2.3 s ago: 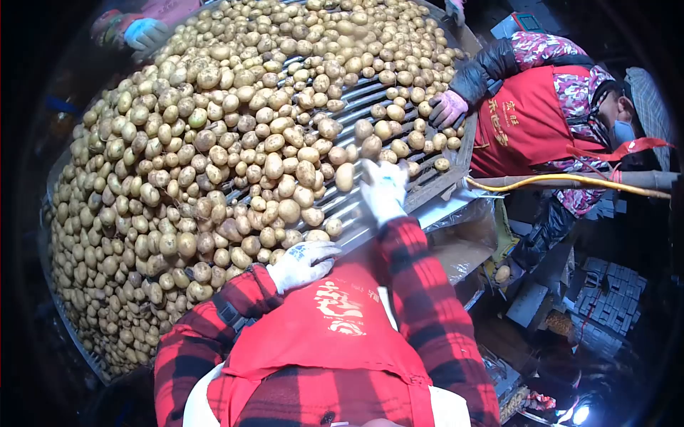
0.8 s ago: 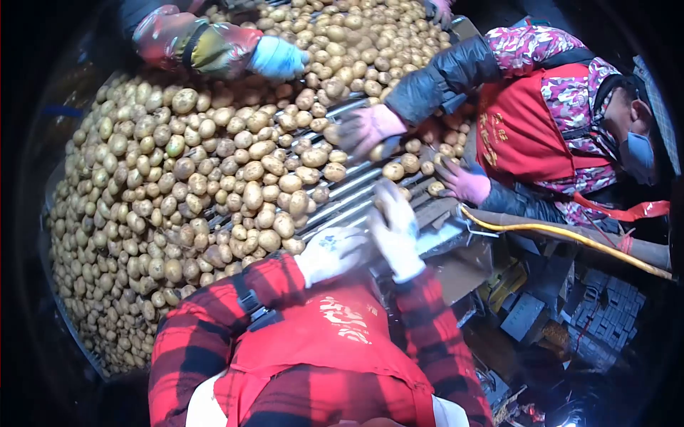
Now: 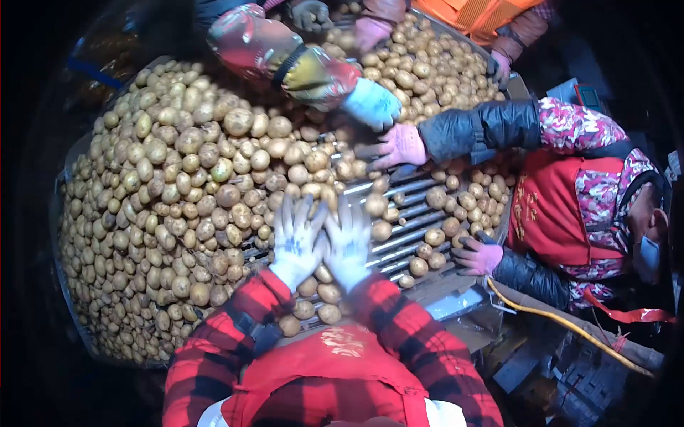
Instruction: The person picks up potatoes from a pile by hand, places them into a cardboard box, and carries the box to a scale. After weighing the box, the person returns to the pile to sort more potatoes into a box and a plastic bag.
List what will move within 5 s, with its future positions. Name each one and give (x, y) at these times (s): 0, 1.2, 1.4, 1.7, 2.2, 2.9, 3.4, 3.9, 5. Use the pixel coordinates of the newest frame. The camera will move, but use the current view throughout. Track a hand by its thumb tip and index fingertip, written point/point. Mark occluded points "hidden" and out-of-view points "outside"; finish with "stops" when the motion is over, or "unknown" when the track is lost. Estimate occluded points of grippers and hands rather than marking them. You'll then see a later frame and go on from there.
yellow potato: hidden (451, 233) (460, 306) hidden hidden hidden hidden hidden hidden
large brownish potato: hidden (405, 188) (405, 188) (401, 183) (453, 321) hidden hidden hidden hidden
round yellow potato: hidden hidden hidden hidden hidden (321, 270) (322, 299) (435, 347) hidden
left hand: (321, 234)/(323, 202) (313, 255)/(318, 230) (314, 255)/(318, 230) (316, 252)/(317, 227) (316, 250)/(316, 227) (274, 280)/(280, 267) (278, 285)/(278, 267) (320, 289)/(336, 270) (303, 327)/(304, 301)
right hand: (326, 233)/(328, 202) (445, 242)/(458, 222) (452, 307)/(463, 285) (401, 203)/(402, 182) (444, 317)/(456, 301) (371, 249)/(379, 228) (334, 283)/(329, 262) (427, 343)/(444, 323) (332, 304)/(331, 288)

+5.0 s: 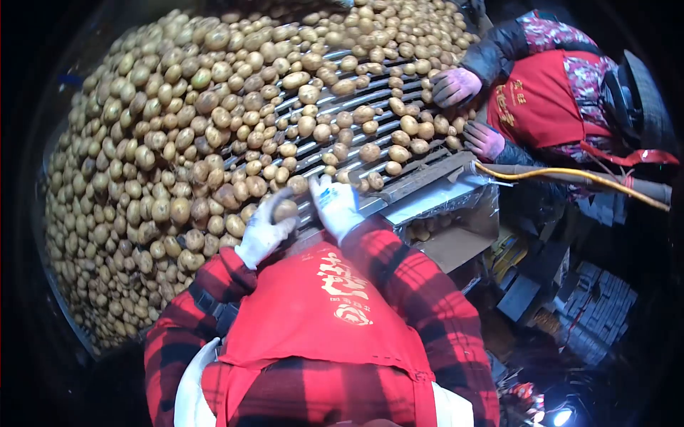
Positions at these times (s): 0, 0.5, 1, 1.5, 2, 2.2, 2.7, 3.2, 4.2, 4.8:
round tan potato: (284, 211) (436, 237) hidden hidden hidden hidden hidden hidden hidden hidden
handful of small potatoes: hidden hidden hidden hidden hidden hidden (306, 190) (288, 195) (297, 190) (304, 182)
left hand: (292, 219)/(290, 191) (315, 202)/(321, 173) (284, 208)/(290, 180) (288, 198)/(293, 171) (303, 177)/(313, 163) (306, 180)/(317, 169) (313, 175)/(327, 167) (288, 171)/(304, 171) (289, 169)/(305, 179) (303, 161)/(324, 161)
right hand: (322, 196)/(319, 180) (429, 234)/(444, 211) (376, 159)/(373, 145) (340, 147)/(341, 134) (414, 189)/(415, 171) (338, 138)/(338, 123) (336, 123)/(333, 114) (330, 156)/(328, 149) (392, 145)/(394, 133) (363, 114)/(368, 99)

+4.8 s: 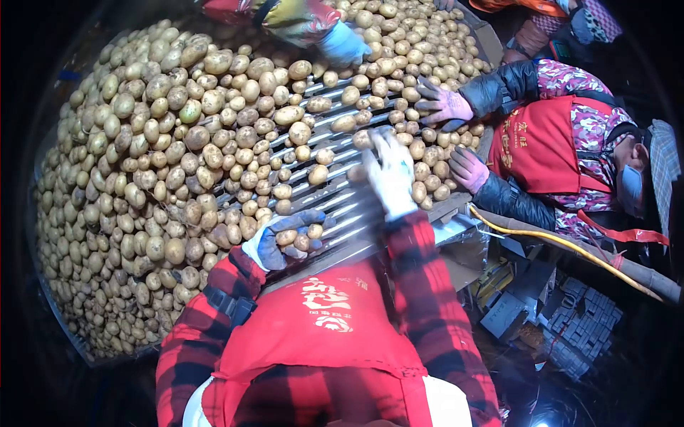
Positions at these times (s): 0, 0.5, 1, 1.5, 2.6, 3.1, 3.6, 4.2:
handful of small potatoes: (299, 237) (293, 239) (291, 235) (261, 259) (237, 244) (239, 238) (228, 240) (258, 226)
left hand: (298, 216)/(320, 214) (291, 223)/(311, 213) (285, 220)/(304, 210) (250, 238)/(273, 232) (234, 233)/(253, 222) (232, 225)/(256, 221) (223, 225)/(246, 218) (245, 207)/(267, 198)
right hand: (362, 162)/(369, 144) (392, 131)/(393, 125) (320, 182)/(316, 165) (283, 196)/(284, 161) (252, 173)/(244, 144) (252, 166)/(245, 143) (263, 171)/(256, 153) (310, 190)/(303, 184)

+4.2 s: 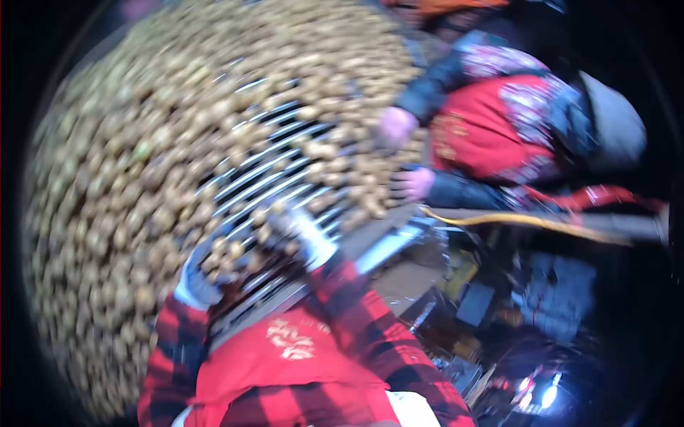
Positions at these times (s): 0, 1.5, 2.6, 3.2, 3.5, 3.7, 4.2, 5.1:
handful of small potatoes: hidden hidden hidden hidden hidden (261, 265) (237, 266) (243, 276)
left hand: (208, 242)/(227, 230) (465, 275)/(467, 266) (254, 304)/(268, 302) (257, 278)/(266, 264) (274, 276)/(287, 260) (253, 251)/(270, 246) (228, 247)/(246, 248) (236, 254)/(251, 253)
right hand: (270, 215)/(261, 210) (467, 259)/(463, 251) (316, 251)/(314, 237) (307, 252)/(301, 239) (330, 223)/(329, 213) (289, 231)/(286, 213) (259, 160)/(250, 138) (274, 141)/(273, 137)

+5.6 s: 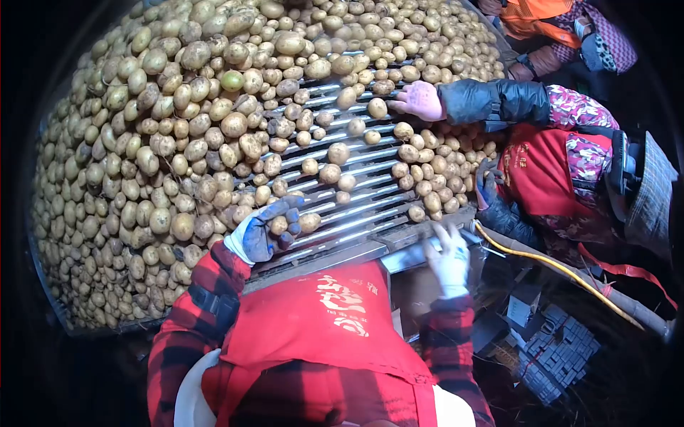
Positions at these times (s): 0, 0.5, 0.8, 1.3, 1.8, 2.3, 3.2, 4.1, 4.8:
handful of small potatoes: (278, 225) (272, 238) (278, 227) (272, 225) (281, 214) (259, 245) (263, 231) (248, 231) (248, 230)
left hand: (280, 203)/(300, 201) (271, 217)/(290, 214) (269, 206)/(292, 211) (264, 201)/(283, 208) (273, 195)/(293, 189) (255, 221)/(269, 233) (260, 207)/(280, 207) (246, 207)/(268, 208) (246, 210)/(267, 208)
right hand: (421, 236)/(427, 220) (399, 197)/(400, 185) (359, 203)/(360, 183) (313, 143)/(315, 129) (274, 132)/(270, 112) (281, 183)/(272, 163) (270, 157)/(255, 138) (252, 154)/(256, 109) (293, 130)/(290, 121)

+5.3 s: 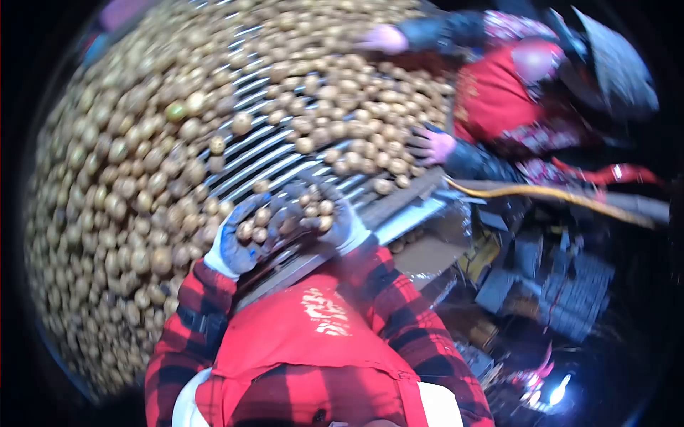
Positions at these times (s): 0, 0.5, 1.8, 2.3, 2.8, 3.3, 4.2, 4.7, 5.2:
handful of small potatoes: (254, 226) (330, 250) hidden hidden hidden hidden hidden hidden hidden
handful of small potatoes: (316, 207) (440, 260) hidden hidden hidden hidden hidden hidden hidden
round tan potato: hidden hidden (284, 223) (284, 223) (365, 206) hidden hidden hidden hidden
left hand: (248, 208)/(265, 199) (333, 231)/(345, 227) (402, 290)/(405, 277) (304, 281)/(316, 279) (270, 233)/(284, 234) (265, 197)/(260, 174) (289, 209)/(297, 204) (280, 208)/(292, 205) (270, 204)/(283, 200)
right hand: (317, 189)/(300, 174) (458, 246)/(452, 236) (424, 289)/(432, 284) (317, 245)/(312, 228) (362, 198)/(355, 189) (319, 184)/(315, 164) (282, 179)/(276, 150) (324, 150)/(321, 130) (317, 106)/(319, 84)

